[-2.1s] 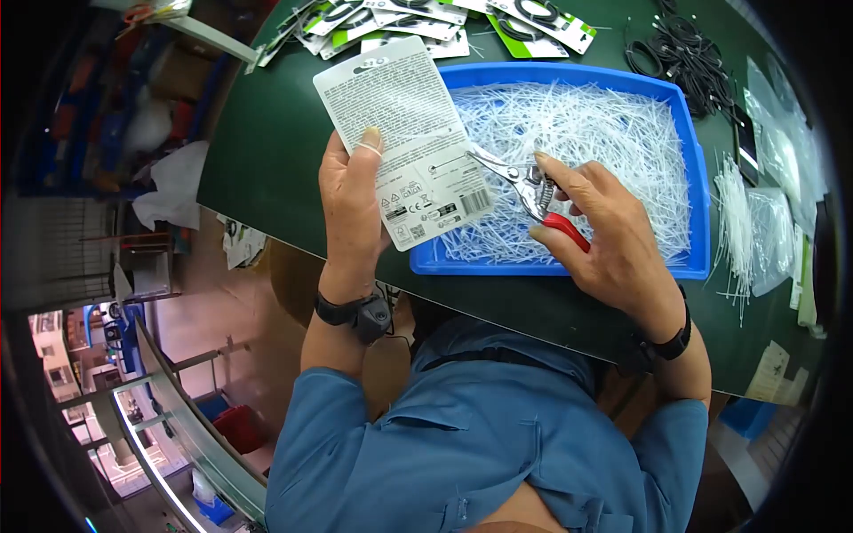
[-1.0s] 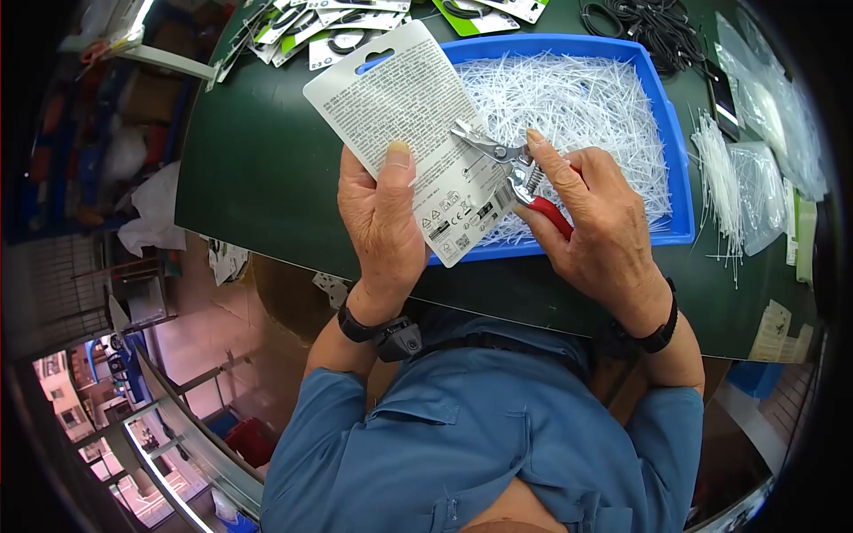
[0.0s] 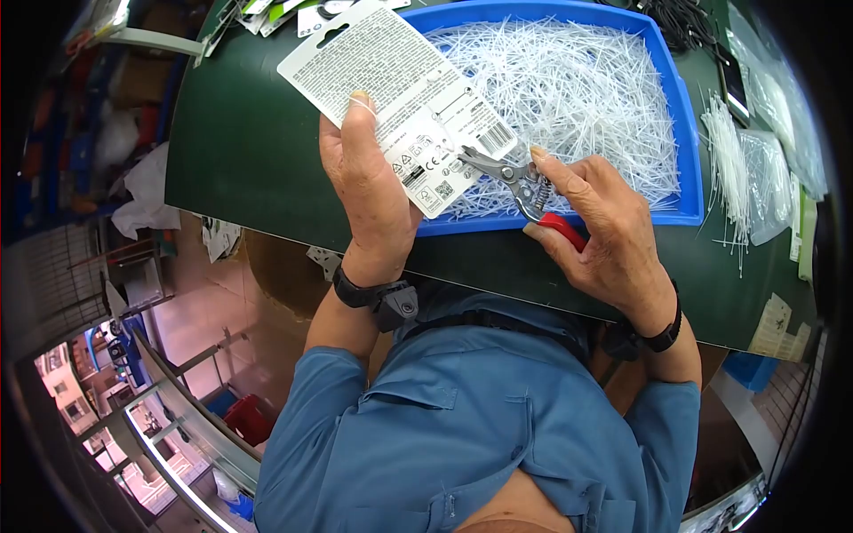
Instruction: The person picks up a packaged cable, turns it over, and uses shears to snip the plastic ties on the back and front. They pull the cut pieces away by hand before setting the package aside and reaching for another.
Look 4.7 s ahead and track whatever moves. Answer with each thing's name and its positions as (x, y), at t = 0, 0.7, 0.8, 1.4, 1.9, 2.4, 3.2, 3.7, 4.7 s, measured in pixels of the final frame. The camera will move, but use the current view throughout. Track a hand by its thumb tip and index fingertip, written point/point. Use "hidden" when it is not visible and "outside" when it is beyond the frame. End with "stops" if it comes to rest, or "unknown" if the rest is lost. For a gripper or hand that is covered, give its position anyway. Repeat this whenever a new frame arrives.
red-handled shears: (524, 187) (523, 176) (523, 174) (515, 181) (509, 176) (514, 172) (587, 81) (497, 109) (438, 209)
green and white cable package: (400, 109) (404, 103) (404, 102) (423, 103) (440, 102) (451, 99) (373, 58) (259, 121) (249, 190)
left hand: (363, 96)/(378, 71) (360, 94)/(374, 64) (360, 93)/(373, 65) (383, 96)/(395, 64) (399, 103)/(409, 62) (413, 98)/(423, 60) (348, 66)/(354, 45) (259, 76)/(281, 78) (212, 100)/(269, 157)
right hand: (547, 232)/(536, 153) (543, 221)/(537, 140) (543, 219)/(537, 139) (532, 224)/(527, 145) (525, 222)/(525, 139) (532, 218)/(531, 136) (588, 153)/(595, 39) (523, 179)/(503, 75) (491, 243)/(436, 171)

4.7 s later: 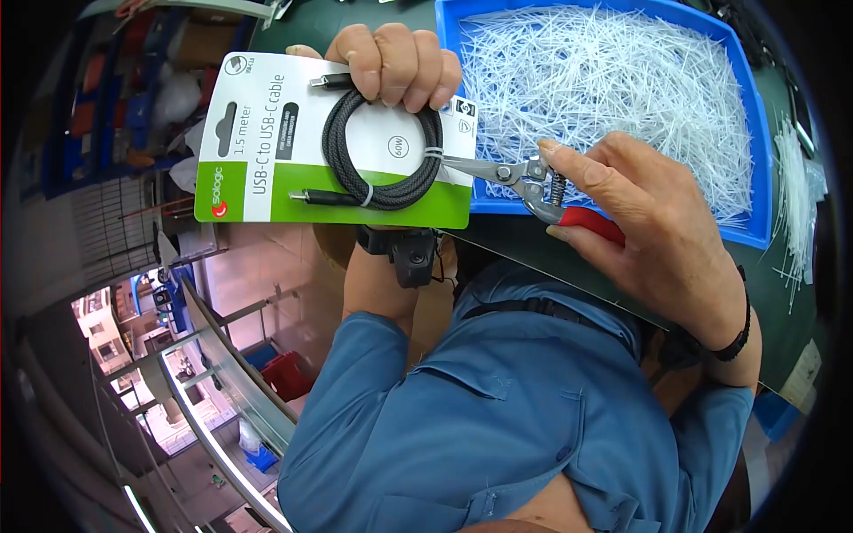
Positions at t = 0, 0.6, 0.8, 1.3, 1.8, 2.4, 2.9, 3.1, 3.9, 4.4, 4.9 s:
red-handled shears: (536, 187) (589, 127) (597, 127) (607, 122) (631, 82) (646, 80) hidden (745, 41) (637, 129) (632, 136) (629, 140)
green and white cable package: (339, 140) (425, 169) (446, 176) (304, 225) hidden hidden hidden hidden hidden hidden hidden
green and white cable package: hidden hidden hidden outside outside outside outside outside (507, 76) (526, 80) (531, 87)
left hand: (302, 43)/(365, 107) (345, 59)/(447, 106) (364, 56)/(471, 106) (239, 181)/(295, 188) (242, 203)/(259, 198) outside outside outside (476, 65)/(491, 41) (510, 83)/(515, 51) (525, 92)/(516, 47)
right hand: (581, 230)/(541, 146) (564, 193)/(578, 146) (569, 183)/(584, 146) (622, 160)/(633, 117) (632, 136)/(648, 79) (653, 134)/(664, 69) (727, 75)/(722, 7) (727, 82)/(716, 12) (644, 184)/(653, 92) (639, 184)/(652, 98) (636, 189)/(650, 106)

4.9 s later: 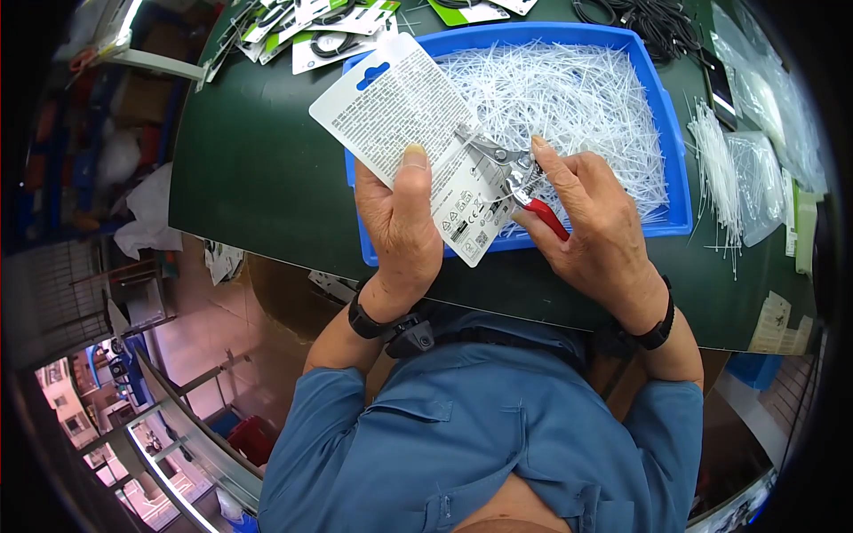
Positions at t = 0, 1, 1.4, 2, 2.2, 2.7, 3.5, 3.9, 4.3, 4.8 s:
red-handled shears: (517, 173) (520, 208) (509, 205) (500, 208) (497, 209) (504, 206) (482, 239) (470, 255) (471, 260) (500, 230)
green and white cable package: (416, 147) (405, 157) (403, 154) (418, 149) (429, 148) (438, 147) (307, 188) (317, 194) (320, 226) (321, 204)
left hand: (410, 153)/(404, 109) (380, 147)/(379, 120) (372, 145)/(380, 117) (394, 145)/(398, 113) (408, 153)/(407, 110) (417, 142)/(414, 101) (313, 102)/(343, 156) (325, 97)/(355, 179) (292, 111)/(356, 194) (289, 127)/(353, 180)
right hand: (533, 215)/(532, 137) (544, 241)/(528, 179) (537, 243)/(520, 176) (525, 247)/(512, 174) (522, 249)/(507, 174) (524, 243)/(512, 176) (518, 272)/(496, 198) (506, 284)/(478, 218) (508, 292)/(478, 226) (518, 263)/(500, 203)

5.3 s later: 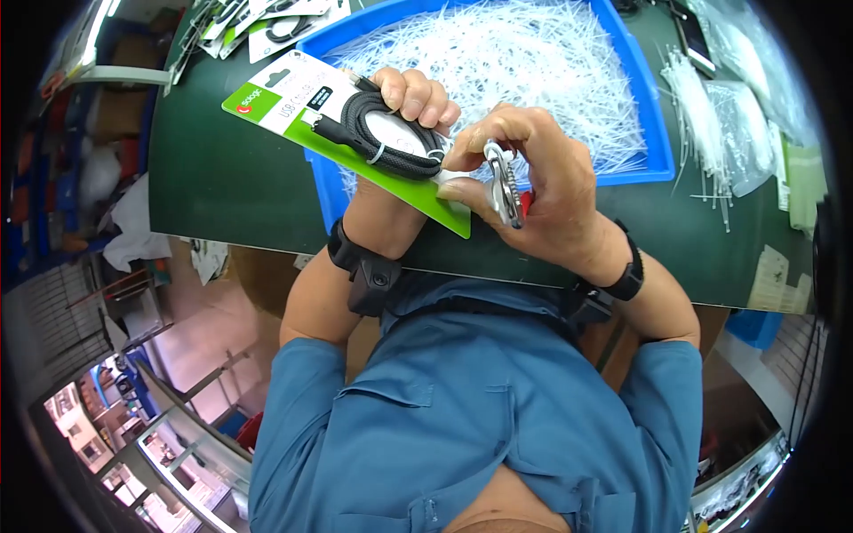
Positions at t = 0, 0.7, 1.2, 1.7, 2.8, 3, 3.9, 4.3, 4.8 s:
red-handled shears: (504, 184) (520, 126) (505, 121) (546, 92) (540, 92) (535, 83) (504, 90) (480, 111) (461, 120)
green and white cable package: (353, 131) (344, 145) (344, 183) (260, 193) hidden hidden hidden hidden hidden
green and white cable package: hidden hidden hidden hidden outside outside (234, 0) (331, 115) (341, 111)
left hand: (348, 78)/(386, 103) (295, 87)/(368, 117) (276, 102)/(368, 136) (193, 146)/(257, 159) (230, 18)/(216, 19) outside (204, 1)/outside (293, 101)/(310, 73) (323, 116)/(326, 82)
right hand: (444, 182)/(471, 137) (453, 178)/(473, 142) (457, 172)/(467, 140) (488, 155)/(496, 122) (511, 133)/(514, 58) (528, 128)/(530, 80) (509, 152)/(497, 57) (499, 162)/(488, 72) (487, 166)/(473, 78)

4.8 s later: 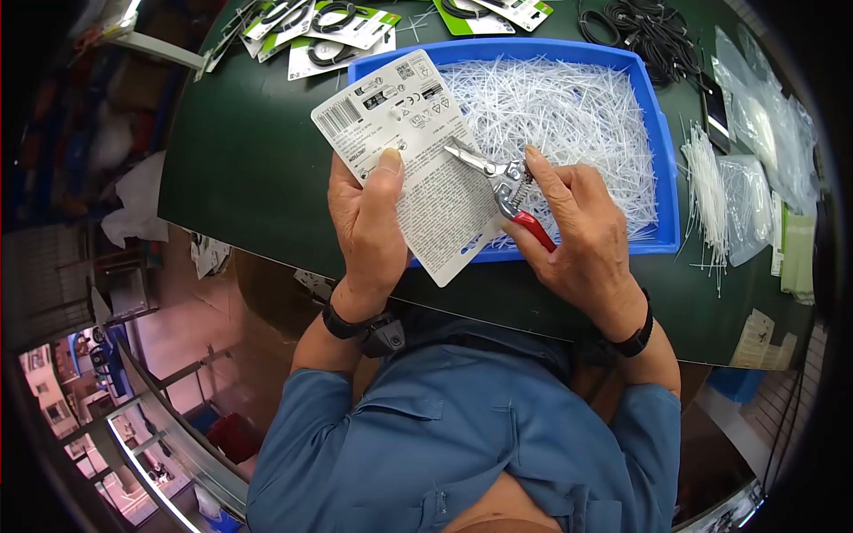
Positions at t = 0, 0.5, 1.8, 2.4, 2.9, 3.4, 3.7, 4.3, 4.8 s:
red-handled shears: (508, 184) (519, 183) (497, 218) (499, 218) (529, 179) (539, 174) (547, 173) (596, 169) (512, 212)
green and white cable package: (411, 163) (419, 159) (435, 155) (449, 151) (484, 169) (498, 178) (501, 177) (439, 155) (403, 195)
left hand: (386, 159)/(389, 121) (394, 171)/(381, 123) (409, 144)/(403, 101) (425, 142)/(414, 101) (465, 162)/(462, 117) (477, 155)/(478, 114) (476, 154)/(479, 115) (395, 96)/(423, 84) (432, 120)/(445, 166)
right hand: (521, 229)/(529, 149) (528, 226)/(544, 139) (509, 260)/(515, 175) (511, 259)/(518, 178) (530, 228)/(549, 146) (547, 218)/(559, 145) (553, 215)/(568, 142) (575, 218)/(604, 128) (527, 267)/(538, 171)

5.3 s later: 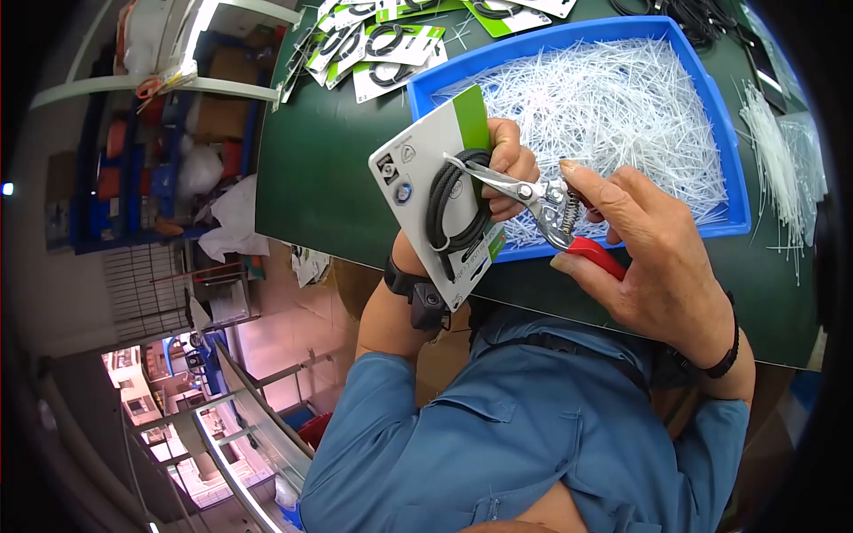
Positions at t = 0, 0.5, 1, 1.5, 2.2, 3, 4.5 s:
red-handled shears: (549, 209) (553, 223) (553, 231) (556, 233) (583, 240) (642, 186) (651, 199)
green and white cable package: (443, 196) (442, 199) (436, 204) (442, 207) (481, 210) (516, 226) (561, 242)
left hand: (462, 122)/(492, 167) (457, 107)/(482, 174) (448, 111)/(470, 174) (427, 97)/(471, 177) (483, 103)/(482, 188) (547, 157)/(559, 196) (610, 177)/(607, 208)
right hand: (580, 264)/(566, 166) (587, 274)/(570, 177) (589, 279)/(572, 189) (591, 282)/(573, 191) (619, 275)/(600, 191) (584, 229)/(606, 179) (607, 202)/(623, 165)

